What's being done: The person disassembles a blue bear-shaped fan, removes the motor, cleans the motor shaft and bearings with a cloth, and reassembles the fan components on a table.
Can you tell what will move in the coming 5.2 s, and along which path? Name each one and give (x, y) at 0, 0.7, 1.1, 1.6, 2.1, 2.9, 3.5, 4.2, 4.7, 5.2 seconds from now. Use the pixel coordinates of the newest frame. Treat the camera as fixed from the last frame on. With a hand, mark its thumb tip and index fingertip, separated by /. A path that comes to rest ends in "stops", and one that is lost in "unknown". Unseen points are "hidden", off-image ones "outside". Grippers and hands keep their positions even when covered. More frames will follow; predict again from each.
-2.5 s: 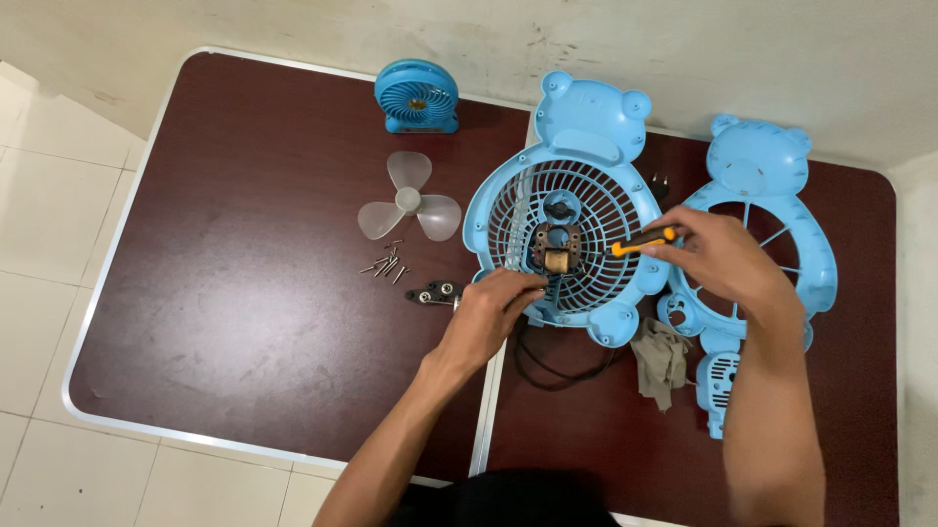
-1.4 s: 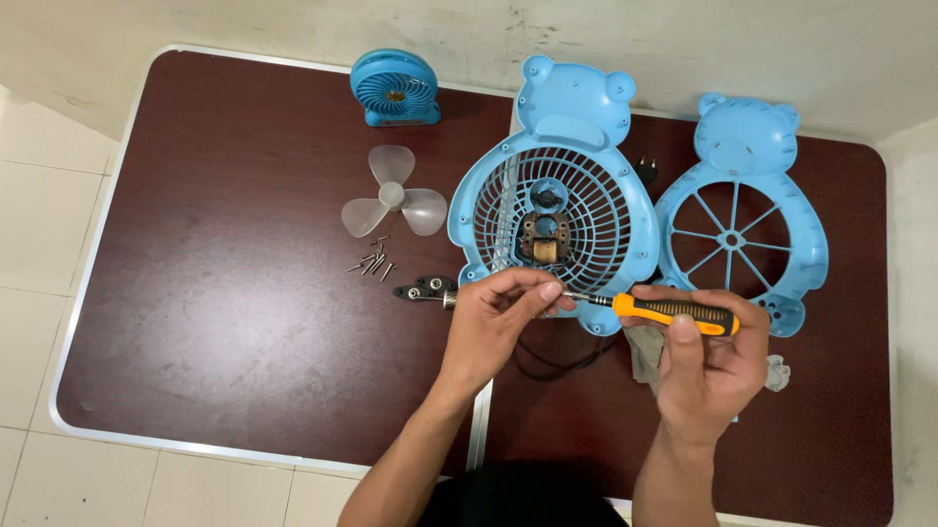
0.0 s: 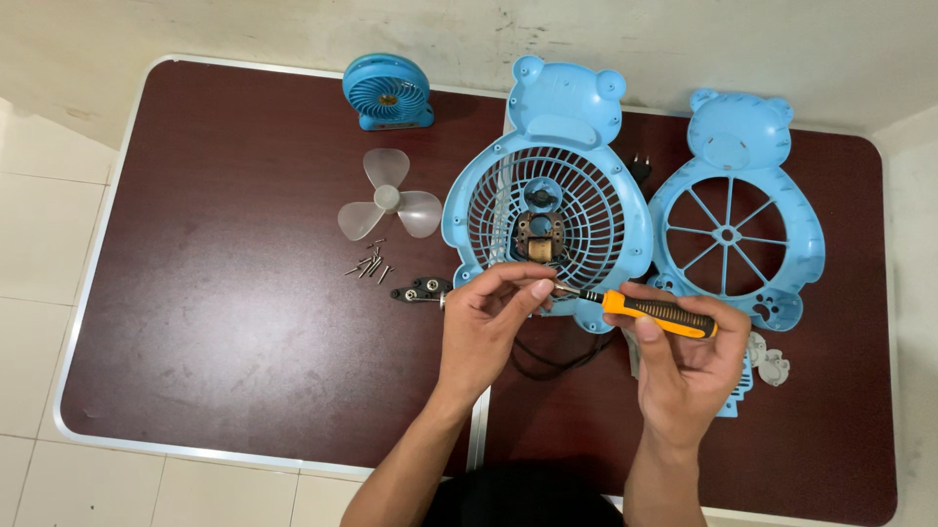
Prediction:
orange and black screwdriver: (648, 310) (693, 239) (623, 174) (587, 165) (580, 171) (563, 171) (556, 170) stops
small metal screw: (561, 287) (606, 219) (562, 178) (541, 180) hidden hidden hidden hidden hidden hidden
left hand: (543, 287)/(551, 270) (560, 261)/(557, 241) (574, 257)/(555, 212) (577, 260)/(549, 223) (578, 258)/(552, 222) (580, 259)/(545, 217) (574, 250)/(548, 197) stops
right hand: (646, 317)/(683, 298) (695, 241)/(739, 232) (619, 177)/(645, 157) (578, 168)/(597, 149) (569, 172)/(588, 154) (559, 170)/(566, 146) (562, 167)/(558, 144) (565, 166)/(559, 149) (566, 168)/(562, 148) (558, 173)/(551, 151)

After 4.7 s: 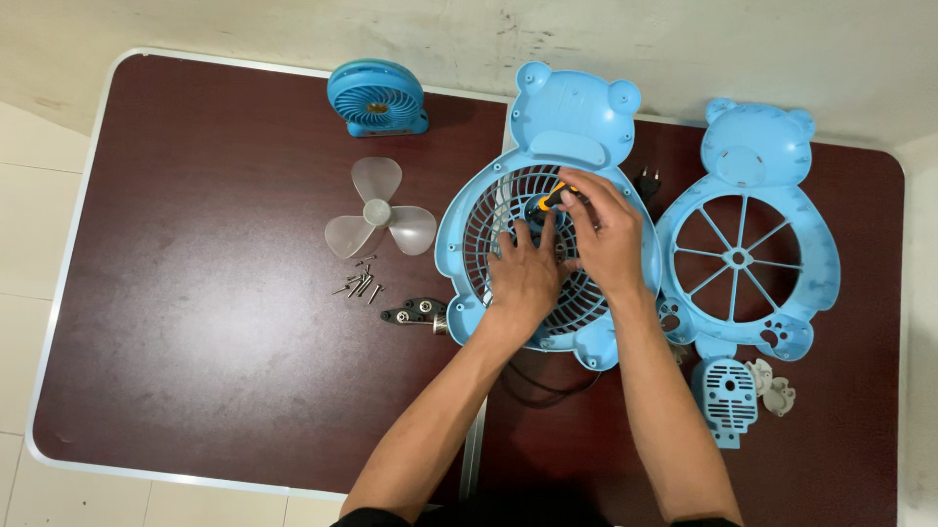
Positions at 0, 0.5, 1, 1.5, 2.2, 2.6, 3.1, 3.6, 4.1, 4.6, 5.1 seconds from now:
right hand: (567, 194)/(563, 173) (558, 199)/(552, 176) (557, 198)/(556, 185) (559, 199)/(551, 183) (555, 200)/(556, 186) (553, 199)/(549, 187) (563, 201)/(550, 179) (555, 203)/(546, 188) stops

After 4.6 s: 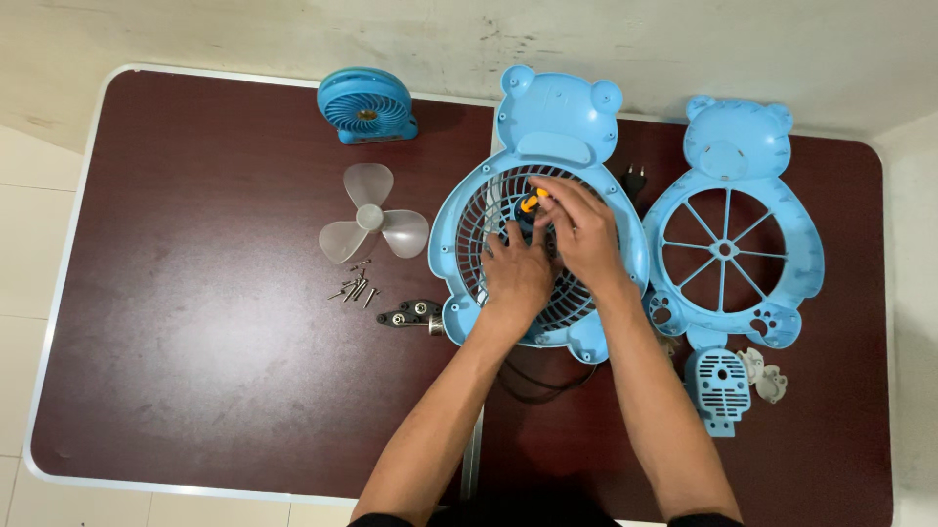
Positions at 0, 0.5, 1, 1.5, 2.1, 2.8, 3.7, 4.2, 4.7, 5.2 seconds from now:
orange and black screwdriver: (535, 199) (530, 200) (534, 198) (530, 197) (528, 200) (527, 202) (530, 202) (531, 197) (563, 190) (566, 244)
left hand: (560, 263)/(537, 216) (564, 260)/(536, 215) (561, 259)/(537, 210) (557, 262)/(534, 213) (559, 256)/(535, 215) (554, 259)/(533, 210) (554, 260)/(532, 219) (559, 257)/(533, 213) (566, 257)/(532, 208) (513, 290)/(513, 278)
right hand: (544, 200)/(534, 180) (544, 197)/(531, 181) (544, 201)/(533, 179) (541, 199)/(528, 173) (537, 201)/(528, 177) (538, 197)/(528, 177) (533, 199)/(528, 183) (531, 193)/(533, 176) (573, 183)/(571, 161) (605, 233)/(598, 212)

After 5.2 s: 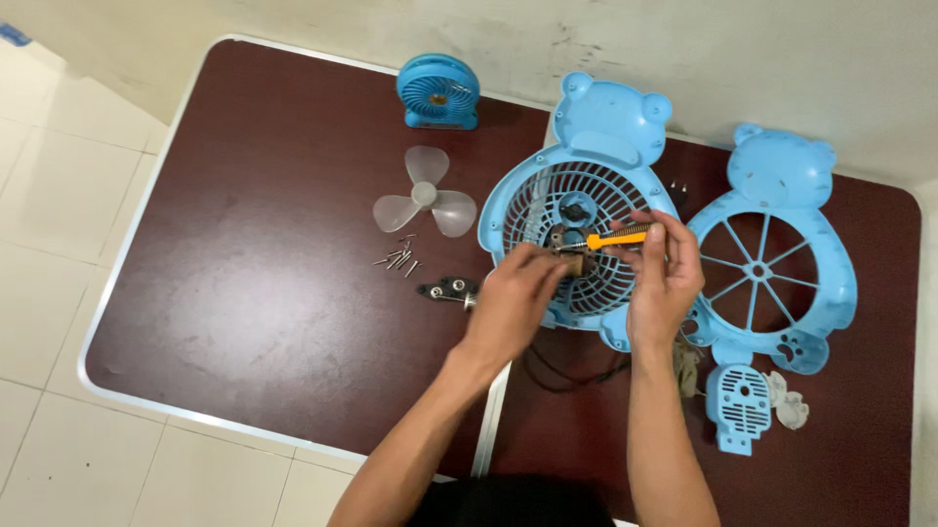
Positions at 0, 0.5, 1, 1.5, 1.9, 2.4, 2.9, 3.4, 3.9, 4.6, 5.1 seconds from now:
orange and black screwdriver: (616, 239) (594, 260) (586, 264) (603, 278) (653, 310) (683, 332) (691, 334) (680, 335) (684, 329) (735, 303) (725, 263)
small metal screw: hidden hidden hidden hidden (562, 295) (596, 304) (602, 301) (596, 296) (601, 298) (659, 274) (651, 241)
left hand: (561, 274)/(561, 264) (420, 270)/(414, 258) (418, 264)/(416, 262) (466, 258)/(474, 246) (555, 283)/(562, 276) (583, 294)/(594, 290) (587, 298)/(597, 291) (584, 296)/(589, 289) (586, 299)/(595, 290) (563, 248)/(568, 235) (591, 262)/(588, 228)
right hand: (655, 231)/(650, 212) (633, 247)/(629, 232) (626, 252)/(619, 237) (644, 270)/(640, 249) (687, 322)/(700, 296) (721, 351)/(737, 330) (724, 356)/(744, 335) (710, 362)/(734, 346) (720, 352)/(737, 331) (770, 325)/(793, 310) (754, 276)/(773, 265)

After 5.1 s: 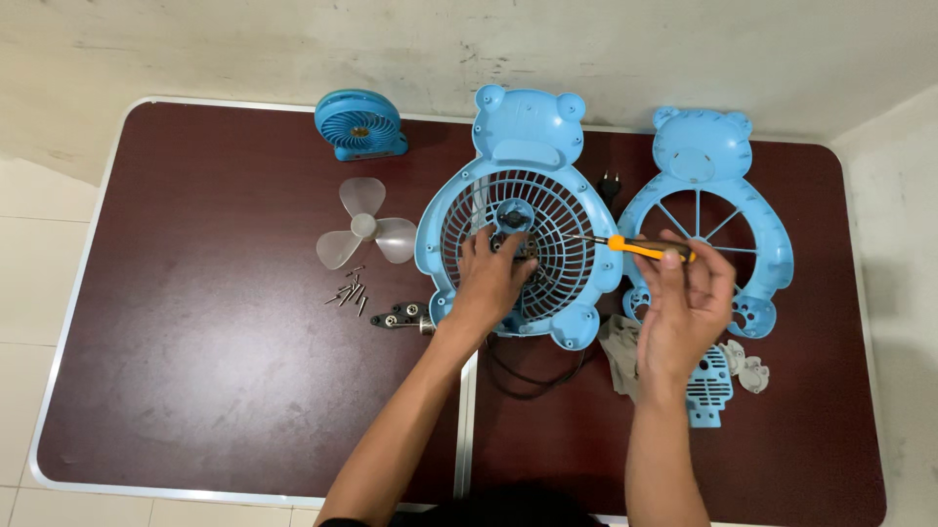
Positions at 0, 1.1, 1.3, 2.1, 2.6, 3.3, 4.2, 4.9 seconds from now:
orange and black screwdriver: (645, 247) (568, 200) (565, 201) (556, 202) (554, 204) (549, 202) (543, 200) (540, 202)
left hand: (532, 265)/(524, 233) (551, 252)/(521, 216) (548, 252)/(522, 216) (550, 254)/(515, 212) (548, 254)/(516, 213) (546, 250)/(523, 224) stops
right hand: (671, 256)/(688, 241) (575, 200)/(584, 186) (570, 201)/(580, 187) (562, 202)/(570, 188) (557, 205)/(565, 189) (559, 203)/(559, 182) (553, 200)/(551, 180) (552, 202)/(549, 185)

